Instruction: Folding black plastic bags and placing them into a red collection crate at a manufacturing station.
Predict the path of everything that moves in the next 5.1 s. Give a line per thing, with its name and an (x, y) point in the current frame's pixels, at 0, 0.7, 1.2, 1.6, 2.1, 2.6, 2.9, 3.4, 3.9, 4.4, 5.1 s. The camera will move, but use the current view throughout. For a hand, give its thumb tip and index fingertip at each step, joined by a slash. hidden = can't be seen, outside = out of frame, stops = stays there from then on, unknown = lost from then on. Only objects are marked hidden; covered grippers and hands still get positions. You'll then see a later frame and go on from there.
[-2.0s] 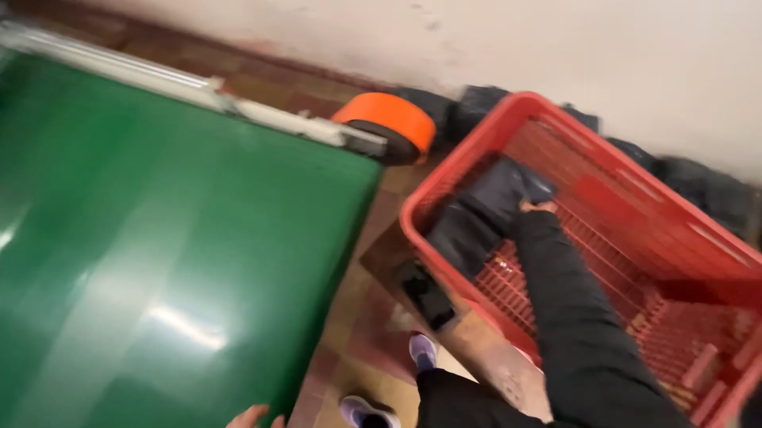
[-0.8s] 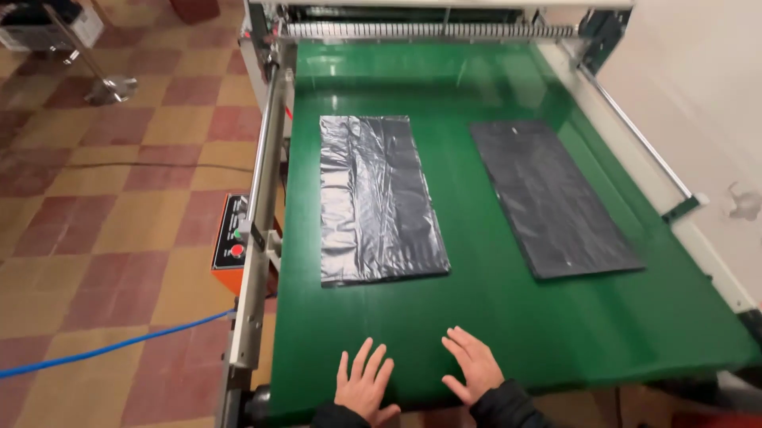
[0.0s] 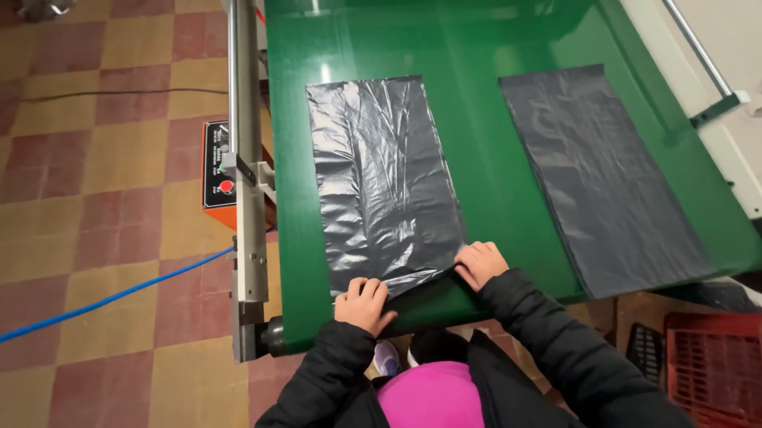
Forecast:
black plastic bag: (385, 184) (396, 205) (390, 194) (387, 202) (404, 213) (434, 230) (442, 232) (431, 204) stops
black plastic bag: (601, 178) (601, 178) (601, 178) (601, 178) (601, 178) (601, 178) (601, 178) outside outside (693, 36) (756, 30)
left hand: (394, 315)/(382, 285) (329, 183)/(328, 177) (329, 163)/(322, 157) (305, 201)/(347, 206) (363, 264)/(351, 235) (394, 215)/(396, 237) (419, 213)/(403, 213) (546, 284)/(555, 249) (575, 204)/(575, 203) (491, 130)/(479, 128) (480, 159)/(483, 167)
right hand: (457, 271)/(457, 265) (437, 166)/(439, 155) (396, 148)/(393, 133) (423, 183)/(417, 169) (437, 240)/(429, 229) (425, 276)/(415, 261) (442, 263)/(437, 246) (603, 298)/(597, 254) (684, 209)/(675, 199) (576, 109)/(577, 103) (612, 181)/(609, 172)

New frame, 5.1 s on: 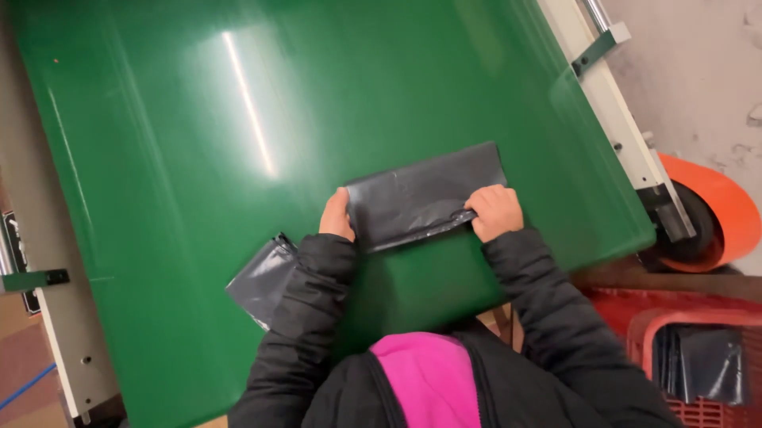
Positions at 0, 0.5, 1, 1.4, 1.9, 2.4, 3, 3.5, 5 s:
black plastic bag: (262, 281) (262, 281) (262, 281) (262, 281) (262, 281) (329, 297) (373, 382) outside hidden
black plastic bag: (424, 196) (437, 193) (454, 201) (465, 210) (430, 260) (339, 283) (382, 358) outside hidden
left hand: (340, 197)/(360, 192) (399, 242)/(398, 241) (430, 232)/(424, 229) (447, 199)/(426, 193) (393, 290)/(384, 274) (313, 271)/(296, 254) (371, 372)/(367, 358) outside outside/(245, 405)
right hand: (478, 212)/(470, 206) (433, 252)/(418, 235) (434, 267)/(428, 250) (479, 234)/(471, 218) (454, 275)/(461, 240) (350, 308)/(360, 282) (384, 369)/(398, 329) outside outside/(290, 398)

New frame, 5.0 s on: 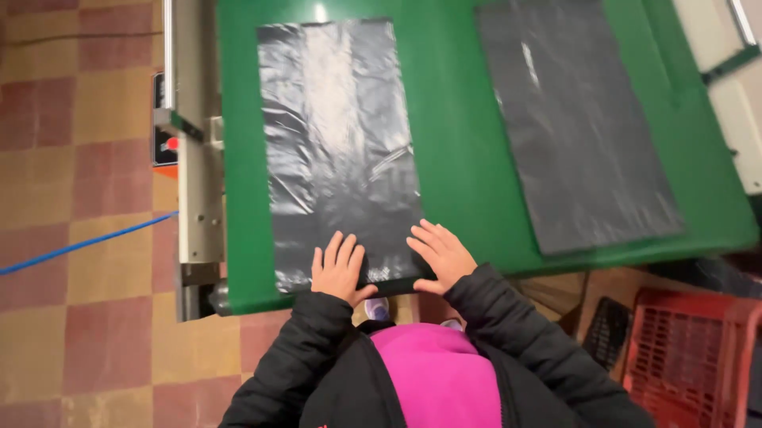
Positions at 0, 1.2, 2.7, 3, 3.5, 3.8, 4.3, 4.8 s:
black plastic bag: (342, 155) (391, 155) (409, 192) (407, 186) (399, 174) (401, 157) stops
black plastic bag: (576, 125) (576, 125) (576, 125) (576, 125) (586, 113) (600, 108) (579, 108) (547, 106)
left hand: (371, 285)/(361, 244) (334, 100)/(327, 97) (382, 228)/(381, 224) (382, 170)/(374, 177) (388, 149)/(365, 146) (544, 231)/(565, 184) (543, 111)/(537, 114) (497, 61)/(482, 64)
right hand: (418, 280)/(412, 236) (429, 88)/(436, 74) (390, 250)/(375, 237) (424, 210)/(421, 198) (541, 242)/(553, 201) (569, 227)/(572, 213) (668, 103)/(664, 96) (579, 43)/(581, 21)

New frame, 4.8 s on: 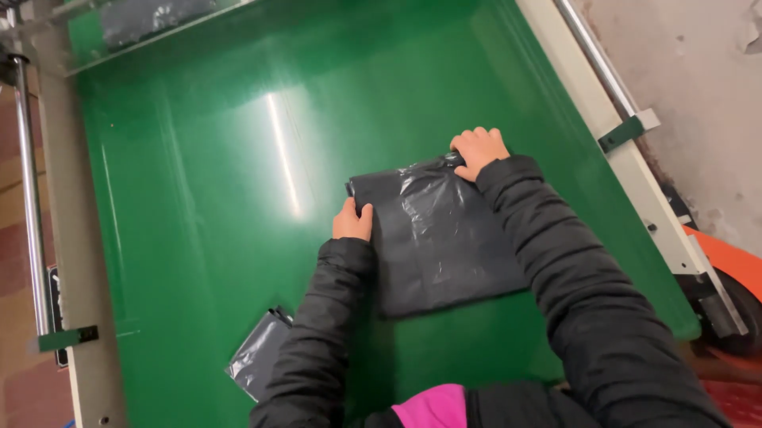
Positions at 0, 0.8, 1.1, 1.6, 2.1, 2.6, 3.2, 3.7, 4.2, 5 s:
black plastic bag: (260, 354) (260, 354) (260, 354) (260, 354) (260, 354) (297, 375) (292, 419) outside outside hidden
black plastic bag: (438, 238) (435, 286) (441, 286) (471, 293) (476, 317) (289, 377) outside outside outside hidden
left hand: (371, 206)/(361, 205) (371, 288)/(344, 266) (404, 317)/(401, 316) (442, 261)/(442, 278) (426, 309)/(426, 302) (271, 353)/(258, 338) (299, 395)/(281, 375) outside outside outside
right hand: (456, 169)/(452, 146) (490, 301)/(481, 297) (437, 337)/(424, 314) (493, 315)/(486, 296) (497, 306)/(499, 294) (317, 371)/(322, 348) outside/(336, 375) outside outside outside

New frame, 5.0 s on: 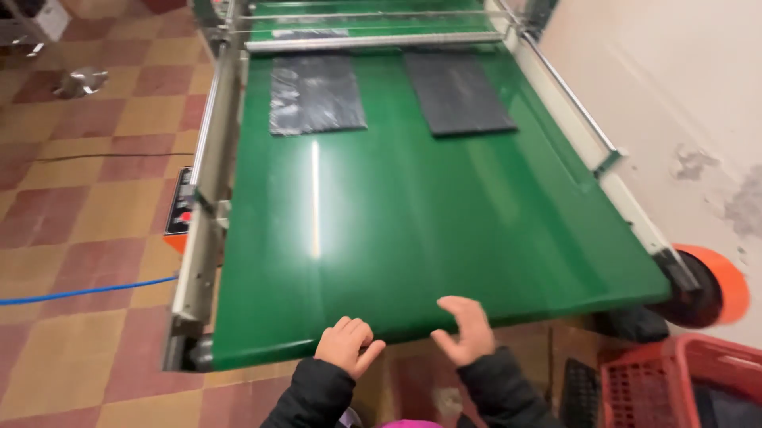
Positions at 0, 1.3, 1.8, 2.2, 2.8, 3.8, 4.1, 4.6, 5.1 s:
black plastic bag: (314, 86) (297, 197) (341, 218) (352, 217) (336, 209) (367, 261) (371, 258) (370, 236) (370, 236)
black plastic bag: (455, 88) (455, 88) (455, 88) (455, 88) (455, 88) (455, 88) (455, 88) (523, 177) (539, 168)
left hand: (381, 341)/(365, 343) (323, 294)/(314, 288) (299, 238)/(298, 234) (299, 190)/(294, 189) (275, 203)/(310, 212) (343, 256)/(342, 276) (353, 250)/(339, 250) (475, 304)/(489, 265) (491, 236)/(491, 241)
right hand: (442, 327)/(452, 299) (374, 285)/(374, 278) (409, 236)/(406, 230) (385, 183)/(386, 180) (376, 216)/(369, 204) (355, 314)/(346, 298) (382, 283)/(377, 275) (533, 324)/(538, 278) (589, 232)/(581, 227)

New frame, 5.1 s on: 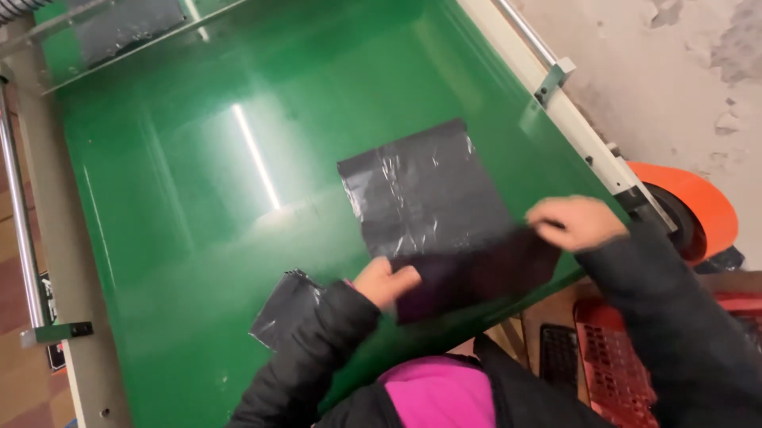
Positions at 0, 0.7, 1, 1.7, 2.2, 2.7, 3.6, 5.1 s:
black plastic bag: (286, 309) (286, 309) (286, 309) (286, 309) (286, 309) (286, 309) (314, 317) (719, 388)
black plastic bag: (443, 226) (419, 214) (423, 220) (448, 241) (474, 248) (467, 278) (323, 308) (721, 385)
left hand: (420, 282)/(425, 280) (381, 196)/(362, 182) (331, 223)/(363, 224) (416, 282)/(412, 276) (449, 230)/(434, 227) (422, 302)/(405, 290) (310, 303)/(293, 294) (514, 417)/(518, 413)
right hand: (541, 232)/(532, 224) (429, 149)/(424, 142) (464, 200)/(458, 195) (432, 298)/(418, 272) (491, 260)/(480, 246) (467, 282)/(479, 247) (326, 322)/(333, 284) (650, 393)/(651, 382)

